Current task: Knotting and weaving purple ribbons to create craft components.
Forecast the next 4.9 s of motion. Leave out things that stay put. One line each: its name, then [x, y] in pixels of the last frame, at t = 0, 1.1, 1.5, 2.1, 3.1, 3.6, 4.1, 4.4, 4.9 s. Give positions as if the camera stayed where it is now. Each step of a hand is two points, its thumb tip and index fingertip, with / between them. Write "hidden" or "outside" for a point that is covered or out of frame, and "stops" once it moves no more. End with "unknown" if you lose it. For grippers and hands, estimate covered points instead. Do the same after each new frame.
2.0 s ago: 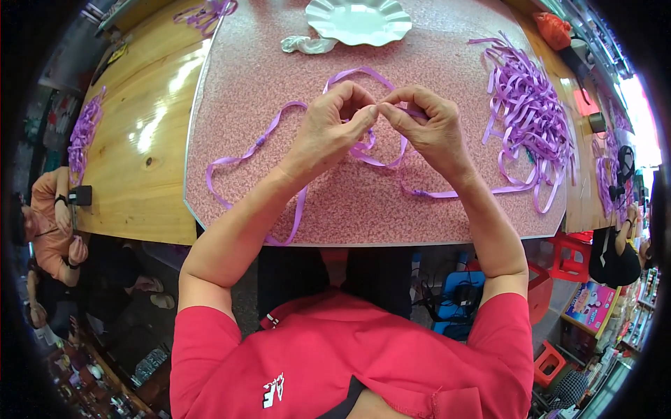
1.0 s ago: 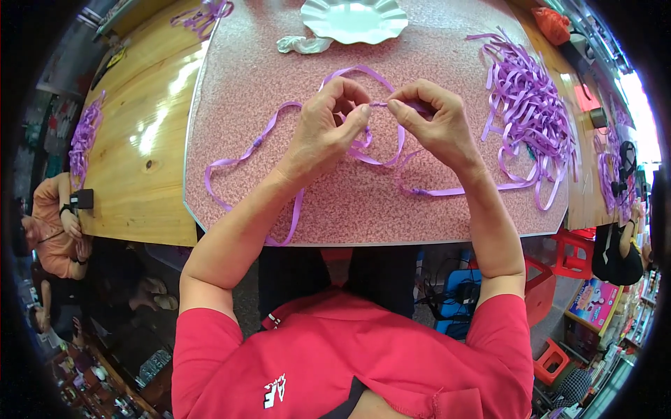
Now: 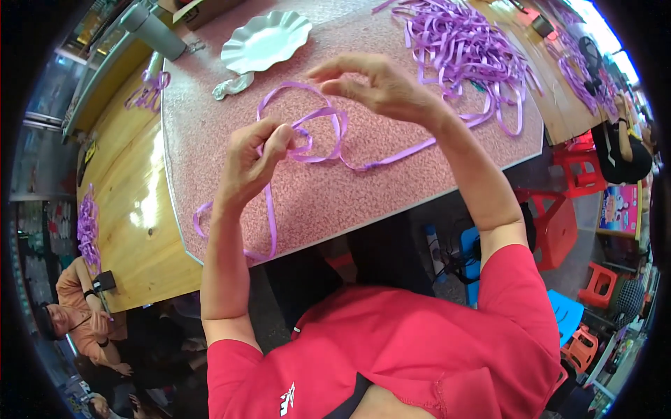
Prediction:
purple ribbon lanyard with clasp ends: [428, 144] [382, 186] [422, 147] [407, 132] [361, 122] [346, 164] [329, 175] [294, 177] [263, 174]
left hand: [284, 129]/[286, 145] [268, 207]/[265, 203] [159, 202]/[169, 202] [297, 186]/[294, 178] [139, 168]/[144, 168] [440, 251]/[450, 184] [414, 172]/[454, 136] [400, 174]/[442, 139] [371, 172]/[411, 133]
right hand: [327, 90]/[321, 86] [412, 179]/[410, 180] [440, 151]/[439, 151] [461, 139]/[463, 139] [501, 128]/[499, 133] [475, 189]/[469, 184] [433, 204]/[443, 177] [417, 218]/[425, 198] [386, 197]/[388, 185]

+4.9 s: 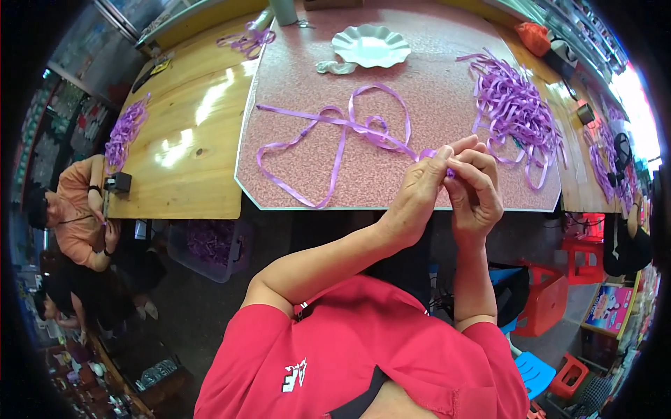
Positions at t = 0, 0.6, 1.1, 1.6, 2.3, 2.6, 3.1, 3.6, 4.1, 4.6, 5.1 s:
purple ribbon lanyard with clasp ends: [362, 128] [415, 116] [424, 159] [419, 153] [398, 159] [402, 159] [400, 157] [399, 159] [401, 156] stops
left hand: [445, 149]/[470, 141] [269, 92]/[288, 83] [365, 106]/[388, 114] [401, 128]/[397, 127] [383, 100]/[386, 100] [384, 105]/[388, 103] [383, 109]/[388, 107] [386, 116]/[390, 113] [389, 119]/[386, 116] [386, 114]/[384, 109] [383, 113]/[386, 104]
right hand: [444, 174]/[453, 160] [562, 176]/[560, 164] [489, 132]/[480, 120] [404, 123]/[399, 113] [408, 96]/[399, 90] [409, 99]/[399, 95] [402, 107]/[394, 103] [398, 112]/[396, 110] [399, 112]/[396, 109] [400, 106]/[394, 103] [396, 110]/[391, 110]

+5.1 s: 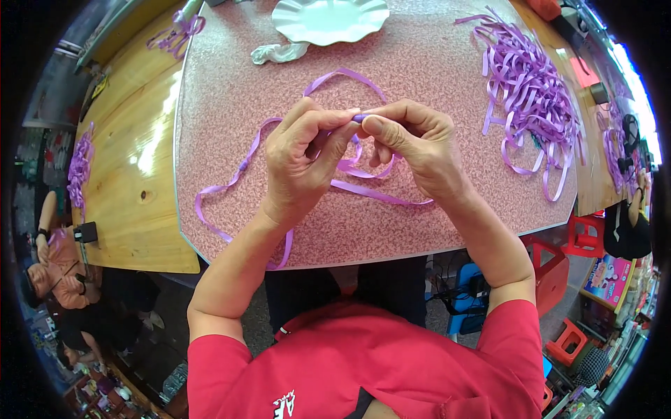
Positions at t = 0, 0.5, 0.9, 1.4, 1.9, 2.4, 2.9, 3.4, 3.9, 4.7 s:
left hand: [351, 128]/[353, 114] [356, 138]/[357, 125] [360, 132]/[363, 113] [357, 134]/[352, 134] [348, 139]/[346, 140] [341, 131]/[350, 141] [346, 140]/[345, 136] [348, 143]/[344, 137] [348, 148]/[346, 145] [336, 127]/[343, 143]
right hand: [372, 124]/[363, 120] [380, 121]/[372, 133] [377, 119]/[370, 120] [365, 143]/[364, 126] [364, 149]/[364, 136] [359, 150]/[360, 134] [358, 151]/[357, 127] [363, 151]/[361, 129] [358, 156]/[361, 136] [357, 158]/[358, 126]

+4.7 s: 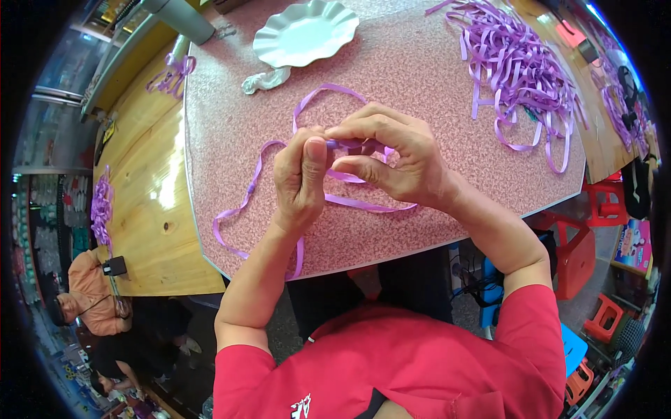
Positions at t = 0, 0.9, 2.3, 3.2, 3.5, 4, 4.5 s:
left hand: [319, 142]/[331, 155] [313, 150]/[337, 167] [317, 140]/[334, 149] [344, 147]/[334, 142] [349, 148]/[337, 141] [353, 151]/[343, 143] [352, 153]/[349, 153]
right hand: [342, 166]/[336, 138] [340, 164]/[344, 151] [346, 148]/[344, 131] [355, 144]/[348, 131] [355, 138]/[347, 131] [351, 138]/[360, 151] [352, 143]/[356, 159]

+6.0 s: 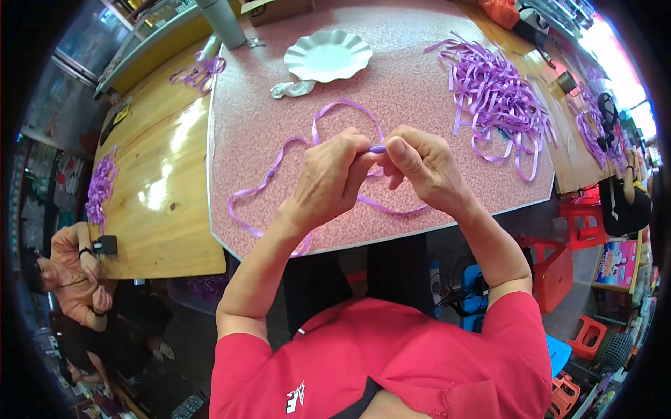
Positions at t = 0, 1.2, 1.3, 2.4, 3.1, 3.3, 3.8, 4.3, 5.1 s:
purple ribbon lanyard with clasp ends: [388, 209] [326, 292] [322, 291] [351, 333] [378, 256] [383, 253] [381, 241] [389, 236] [384, 171]
left hand: [371, 158]/[364, 151] [281, 208]/[292, 240] [277, 208]/[289, 239] [339, 274]/[346, 281] [365, 204]/[363, 225] [358, 176]/[361, 198] [358, 172]/[362, 189] [363, 184]/[365, 185] [378, 110]/[388, 117]
right hand: [389, 142]/[383, 164] [304, 232]/[315, 209] [302, 233]/[310, 208] [358, 285]/[361, 280] [370, 223]/[378, 217] [369, 199]/[371, 190] [374, 190]/[372, 176] [373, 194]/[380, 183] [398, 122]/[396, 100]

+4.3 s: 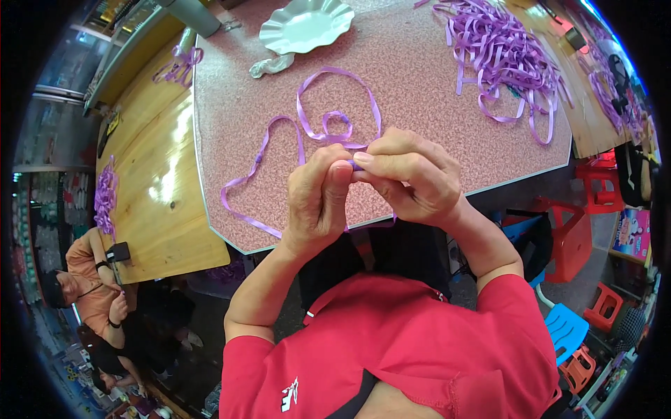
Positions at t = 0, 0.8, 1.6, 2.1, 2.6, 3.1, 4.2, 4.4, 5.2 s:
purple ribbon lanyard with clasp ends: [383, 223] [357, 155] [375, 145] [372, 143] [370, 145] [366, 142] [373, 149] [372, 150] [374, 154]
left hand: [348, 165]/[352, 164] [335, 79]/[359, 84] [332, 87]/[341, 98] [347, 106]/[348, 109] [343, 104]/[344, 112] [345, 109]/[352, 114] [351, 104]/[343, 98] [354, 109]/[343, 104] [355, 113]/[348, 106]
right hand: [360, 176]/[364, 164] [369, 89]/[362, 61] [350, 90]/[340, 79] [359, 105]/[350, 97] [357, 108]/[351, 100] [355, 121]/[358, 104] [362, 100]/[355, 93] [362, 99]/[353, 94] [362, 99]/[353, 99]

